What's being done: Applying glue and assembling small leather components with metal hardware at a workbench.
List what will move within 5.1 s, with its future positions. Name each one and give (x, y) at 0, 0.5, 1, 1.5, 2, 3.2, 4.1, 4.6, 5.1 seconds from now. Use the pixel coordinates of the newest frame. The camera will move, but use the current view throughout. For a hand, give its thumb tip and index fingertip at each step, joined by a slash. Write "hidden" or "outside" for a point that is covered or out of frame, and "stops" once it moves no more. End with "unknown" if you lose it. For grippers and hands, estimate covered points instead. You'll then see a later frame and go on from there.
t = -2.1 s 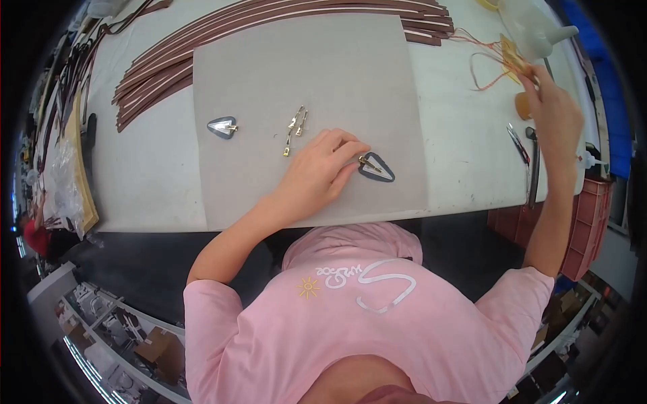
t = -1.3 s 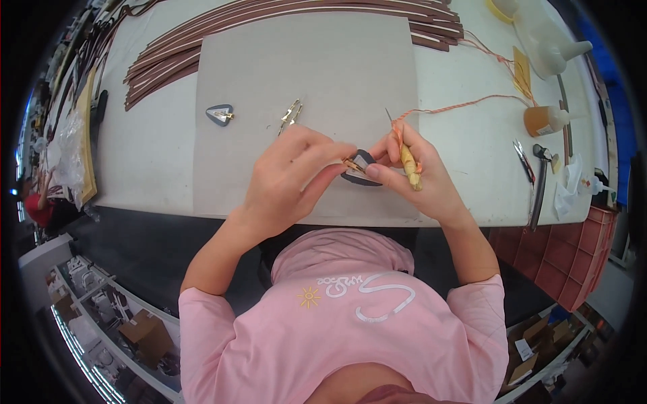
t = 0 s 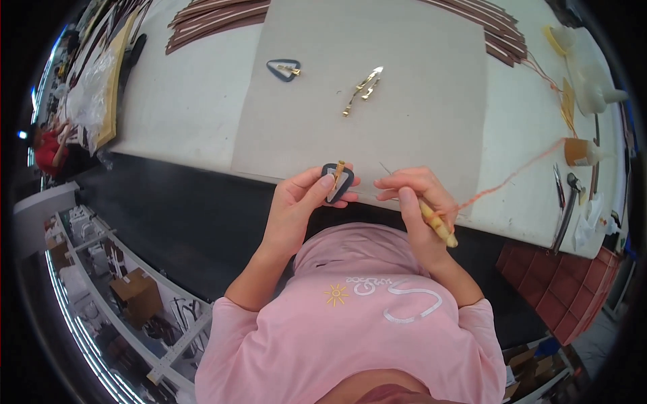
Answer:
triangular dark leather piece with gold clasp: (338, 182) (328, 209) (285, 193) (248, 183) (320, 200) (331, 181) (323, 181) (235, 156) (241, 177)
wooden-handled awl with orange cord: (428, 213) (429, 239) (420, 227) (362, 216) hidden (414, 197) (504, 199) (476, 179) (573, 196)
left hand: (326, 174)/(344, 166) (318, 207)/(329, 199) (277, 193)/(287, 182) (240, 184)/(246, 171) (310, 198)/(320, 191) (325, 176)/(332, 173) (316, 179)/(322, 173) (228, 153)/(231, 141) (236, 178)/(242, 167)
right hand: (412, 184)/(395, 178) (404, 214)/(398, 203) (399, 211)/(402, 189) (347, 221)/(360, 211) unknown

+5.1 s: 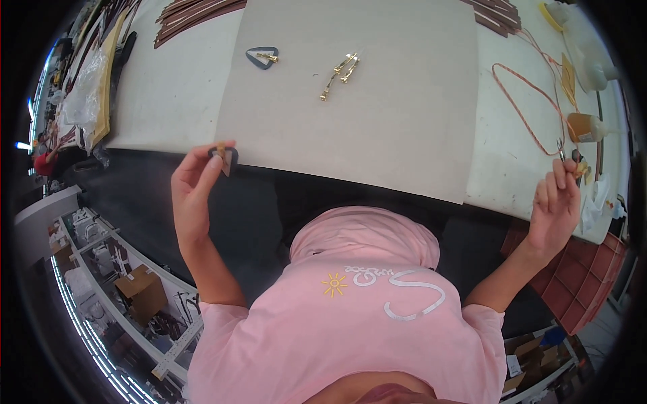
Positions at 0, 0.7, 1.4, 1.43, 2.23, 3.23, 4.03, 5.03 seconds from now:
triangular dark leather piece with gold clasp: (223, 159) (346, 210) (480, 87) (478, 82) (320, 185) (333, 187) stops
wooden-handled awl with orange cord: (579, 170) (408, 187) (472, 187) (481, 182) (422, 199) (396, 218) (387, 218) (383, 219)
left hand: (218, 159)/(224, 148) (334, 193)/(345, 193) (484, 84)/(479, 93) (480, 75)/(477, 85) (312, 181)/(319, 179) (327, 186)/(331, 181) (325, 181)/(336, 180) (321, 179)/(336, 182)
right hand: (572, 177)/(568, 164) (421, 197)/(386, 194) (467, 194)/(436, 194) (475, 188)/(441, 197) (397, 184)/(394, 172) (371, 200)/(366, 198) (366, 205)/(364, 189) (362, 207)/(361, 191)

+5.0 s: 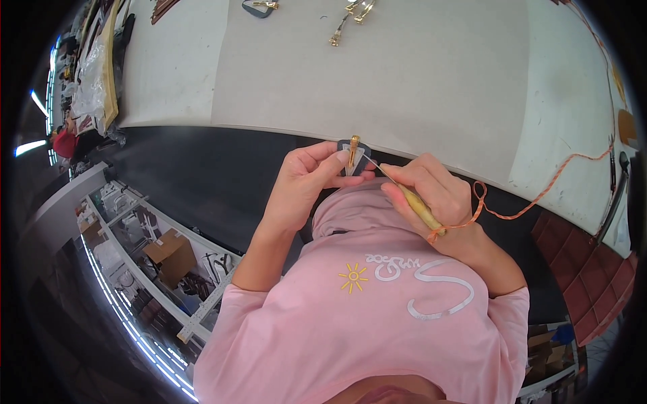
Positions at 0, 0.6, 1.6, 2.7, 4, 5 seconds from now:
wooden-handled awl with orange cord: (416, 204) (425, 201) (418, 183) (413, 195) stops
right hand: (391, 186)/(391, 169) (397, 190)/(396, 171) (395, 170)/(381, 158) (389, 175)/(383, 163) (395, 176)/(388, 161) (394, 175)/(383, 162)

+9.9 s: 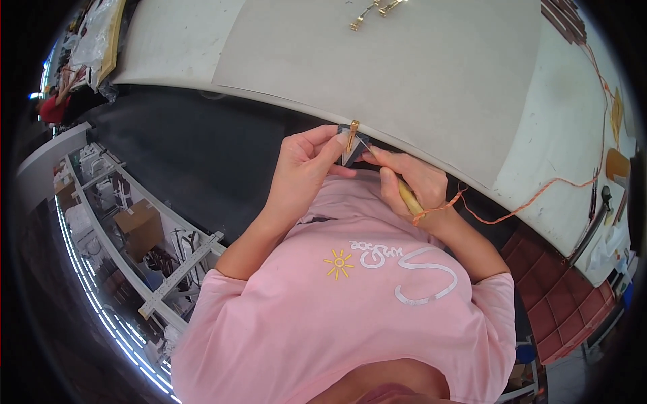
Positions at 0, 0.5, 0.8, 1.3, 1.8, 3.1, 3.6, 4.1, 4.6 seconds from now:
triangular dark leather piece with gold clasp: (352, 143) (352, 134) (376, 128) (374, 120) (377, 120) (386, 88) (361, 105) (359, 112) (356, 107)
wooden-handled awl with orange cord: (404, 192) (454, 214) (454, 169) (447, 138) (440, 152) (446, 142) (475, 200) (451, 182) (438, 177)
left hand: (345, 134)/(360, 134) (340, 126)/(363, 124) (363, 124)/(377, 114) (362, 116)/(370, 106) (368, 116)/(374, 108) (388, 97)/(387, 76) (352, 109)/(359, 99) (351, 116)/(359, 103) (344, 109)/(357, 96)
right hand: (386, 164)/(378, 152) (427, 177)/(418, 157) (405, 129)/(417, 115) (399, 118)/(410, 103) (413, 116)/(414, 109) (405, 117)/(425, 118) (443, 152)/(426, 156) (412, 141)/(407, 136) (403, 141)/(397, 120)

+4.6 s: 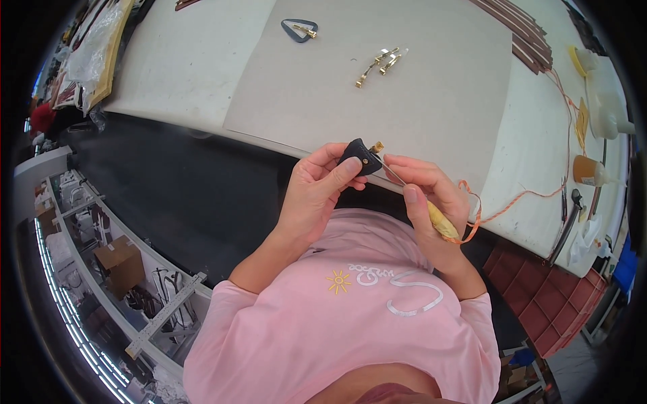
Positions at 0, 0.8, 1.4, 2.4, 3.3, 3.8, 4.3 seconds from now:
triangular dark leather piece with gold clasp: (362, 159) (359, 154) (349, 152) stops
wooden-handled awl with orange cord: (433, 212) (429, 210) (421, 212) (409, 213) (397, 215) (408, 212) (413, 203)
left hand: (353, 161)/(361, 148) (352, 157)/(360, 146) (341, 155)/(352, 143) (335, 151)/(345, 141) (335, 150)/(344, 142) (340, 154)/(348, 143) (340, 153)/(350, 143)
right hand: (403, 186)/(398, 170) (406, 178)/(393, 166) (395, 180)/(384, 169) (382, 186)/(376, 169) (375, 181)/(374, 169) (387, 181)/(382, 172) (389, 177)/(384, 172)

